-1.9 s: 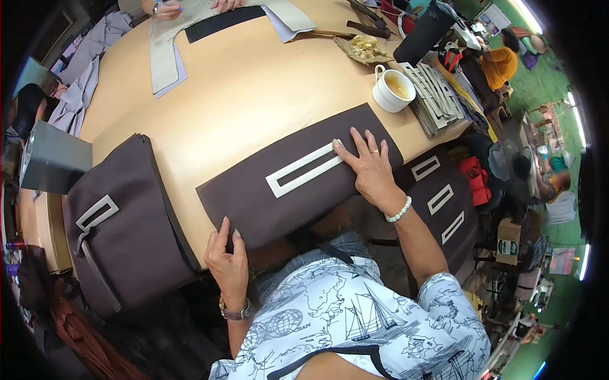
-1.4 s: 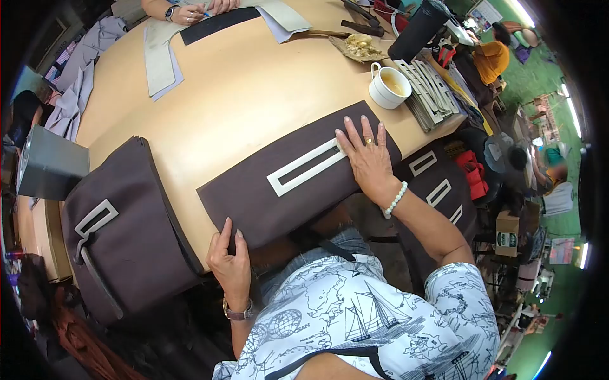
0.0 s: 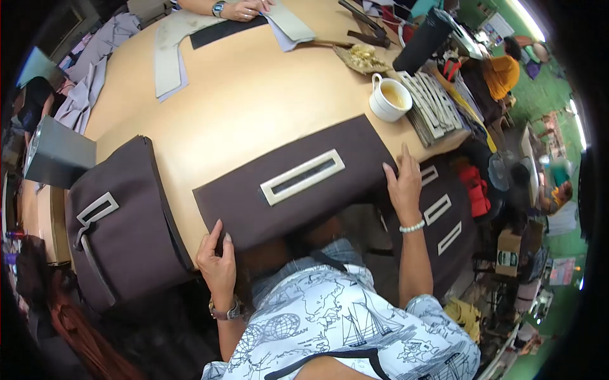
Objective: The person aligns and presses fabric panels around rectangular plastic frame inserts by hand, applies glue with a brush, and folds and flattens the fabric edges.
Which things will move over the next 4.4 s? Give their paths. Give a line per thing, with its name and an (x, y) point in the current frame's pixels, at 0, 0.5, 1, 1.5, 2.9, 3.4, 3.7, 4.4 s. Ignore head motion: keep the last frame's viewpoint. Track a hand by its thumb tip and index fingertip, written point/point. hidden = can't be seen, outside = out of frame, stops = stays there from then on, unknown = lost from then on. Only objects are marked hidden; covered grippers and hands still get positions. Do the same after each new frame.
dark brown fabric panel with white frame: (300, 183) (252, 147) (198, 12) (254, 140) (253, 132) (251, 130) (248, 123) (266, 135)
left hand: (225, 237)/(218, 220) (144, 121)/(135, 106) unknown
right hand: (389, 166)/(399, 146) (310, 49)/(313, 36) outside (371, 135)/(378, 99) (299, 56)/(310, 31) (298, 52)/(311, 29) (265, 107)/(277, 74) (362, 146)/(380, 123)

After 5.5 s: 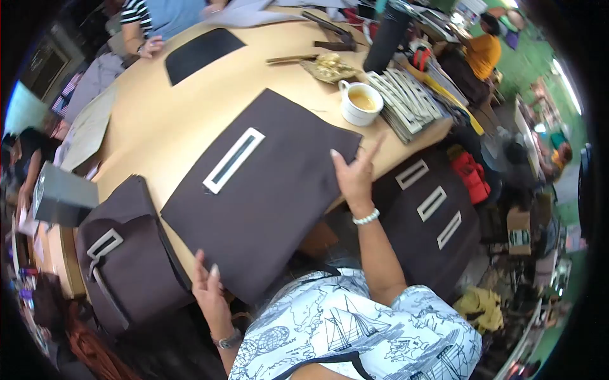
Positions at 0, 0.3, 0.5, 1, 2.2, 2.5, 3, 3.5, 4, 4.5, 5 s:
dark brown fabric panel with white frame: (262, 190) (311, 181) (389, 181) (422, 219) (399, 216) stops
dark brown fabric panel with white frame: (131, 258) (131, 258) (131, 258) (131, 258) (131, 258) (128, 259) (128, 265) (139, 254) (226, 198) (277, 204) (283, 193)
gray metal hammer: (107, 293) (107, 293) (107, 293) (107, 293) (107, 293) (107, 293) (107, 293) (94, 283) (107, 291) stops
left hand: (216, 270)/(201, 252) (215, 245)/(201, 218) (288, 244)/(287, 222) (384, 215)/(383, 195) (160, 234)/(145, 231) (149, 235)/(142, 238) (137, 250)/(135, 249) (103, 290)/(92, 285) (146, 221)/(126, 211) (252, 252)/(228, 237) (237, 227)/(216, 207)
right hand: (336, 152)/(387, 131) (373, 139)/(421, 125) (450, 162)/(483, 165) (467, 190)/(486, 187) (230, 189)/(222, 151) (177, 221)/(159, 180) (137, 227)/(134, 185) (137, 219)/(140, 179) (294, 148)/(310, 113) (349, 132)/(363, 105) (347, 108)/(365, 101)

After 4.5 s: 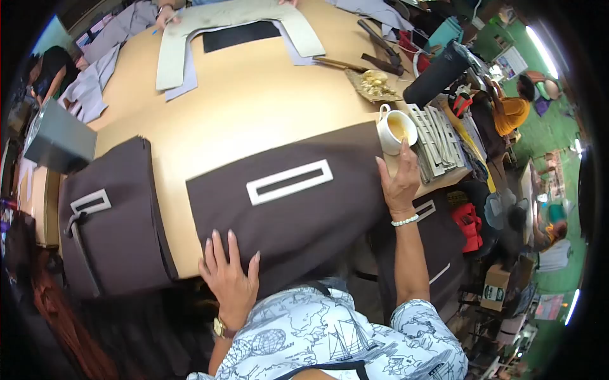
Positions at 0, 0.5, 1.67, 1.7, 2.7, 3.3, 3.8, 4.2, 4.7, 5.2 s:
dark brown fabric panel with white frame: (285, 209) (291, 196) (285, 201) stops
left hand: (251, 256)/(230, 234) (241, 225)/(223, 198) (196, 220)/(173, 198) (196, 220)/(173, 198) (195, 221)/(177, 200) (217, 252)/(209, 233) (216, 252)/(207, 233) (213, 249)/(207, 232) stops
right hand: (380, 158)/(403, 138) (385, 134)/(401, 131) (333, 197)/(333, 171) (333, 198)/(333, 171) (299, 206)/(284, 177) (260, 218)/(241, 193) (342, 186)/(339, 152) (271, 203)/(261, 176) (272, 210)/(268, 187) (281, 222)/(252, 208)

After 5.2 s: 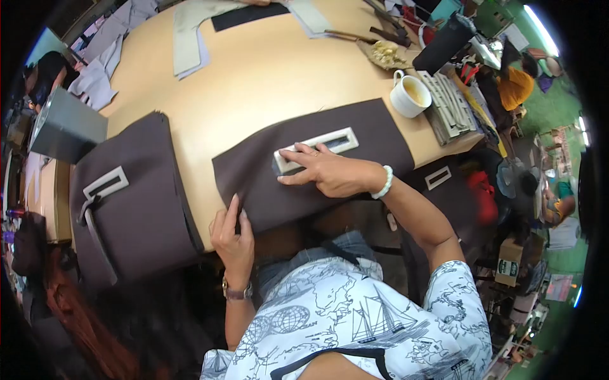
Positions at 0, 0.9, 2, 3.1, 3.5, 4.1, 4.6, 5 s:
cardboard piece with glue lumps: (385, 55) (382, 53) (284, 61) (287, 58) (292, 57) (288, 57) (296, 62) (297, 64)
wooden-handled glue brush: (350, 36) (350, 36) (248, 76) (257, 79) (255, 78) (254, 76) (257, 77) (259, 78)
left hand: (241, 215)/(236, 196) (242, 216)/(237, 198) (261, 100)/(245, 95) (273, 73)/(268, 72) (274, 74)/(271, 76) (273, 73)/(275, 70) (278, 76)/(274, 73) (277, 76)/(275, 74)
right hand: (312, 180)/(282, 168) (378, 59)/(397, 55) (291, 74)/(308, 63) (297, 88)/(301, 69) (297, 93)/(301, 75) (288, 82)/(277, 73) (309, 79)/(296, 78) (332, 71)/(313, 74)

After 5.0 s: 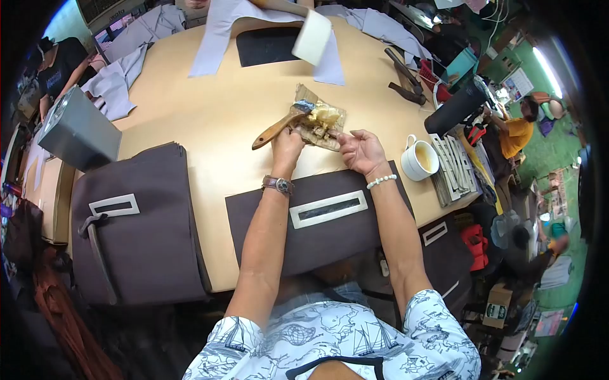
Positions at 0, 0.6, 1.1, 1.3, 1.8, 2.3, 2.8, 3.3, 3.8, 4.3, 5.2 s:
cardboard piece with glue lumps: (320, 118) (317, 116) (310, 116) (310, 117) (310, 116) (312, 115) (311, 118) (311, 118) (307, 116) (312, 118) (372, 106)
wooden-handled glue brush: (281, 126) (283, 127) (273, 130) (273, 131) (277, 129) (275, 132) (269, 132) (272, 132) (271, 129) (276, 131) (338, 110)
left hand: (299, 129)/(296, 124) (304, 122)/(302, 120) (295, 125)/(296, 125) (292, 124)/(292, 125) (298, 123)/(296, 122) (296, 126)/(294, 120) (293, 127)/(291, 122) (296, 125)/(298, 127) (295, 123)/(294, 119) (296, 126)/(296, 124) (335, 139)/(324, 131)
right hand: (352, 131)/(334, 131) (344, 112)/(321, 114) (317, 124)/(299, 144) (310, 132)/(298, 145) (356, 122)/(329, 126) (312, 122)/(325, 132) (304, 142)/(323, 131) (308, 149)/(316, 140) (359, 127)/(325, 136) (307, 158)/(316, 131) (392, 94)/(395, 84)

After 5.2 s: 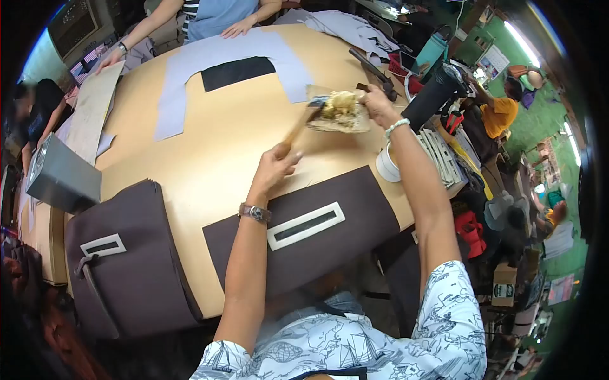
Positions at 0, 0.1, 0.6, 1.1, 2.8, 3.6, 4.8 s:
dark brown fabric panel with white frame: (303, 233) (303, 233) (303, 233) (303, 233) hidden (274, 213) (261, 185)
cardboard piece with glue lumps: (340, 111) (360, 108) (369, 116) stops
wooden-handled glue brush: (300, 124) (331, 128) (340, 108) stops
left hand: (301, 154)/(291, 147) (299, 157)/(289, 147) (292, 156)/(289, 143) (239, 154)/(227, 136) unknown
right hand: (358, 96)/(361, 85) (375, 95)/(373, 89) (389, 109)/(388, 105) (397, 216)/(412, 194) unknown

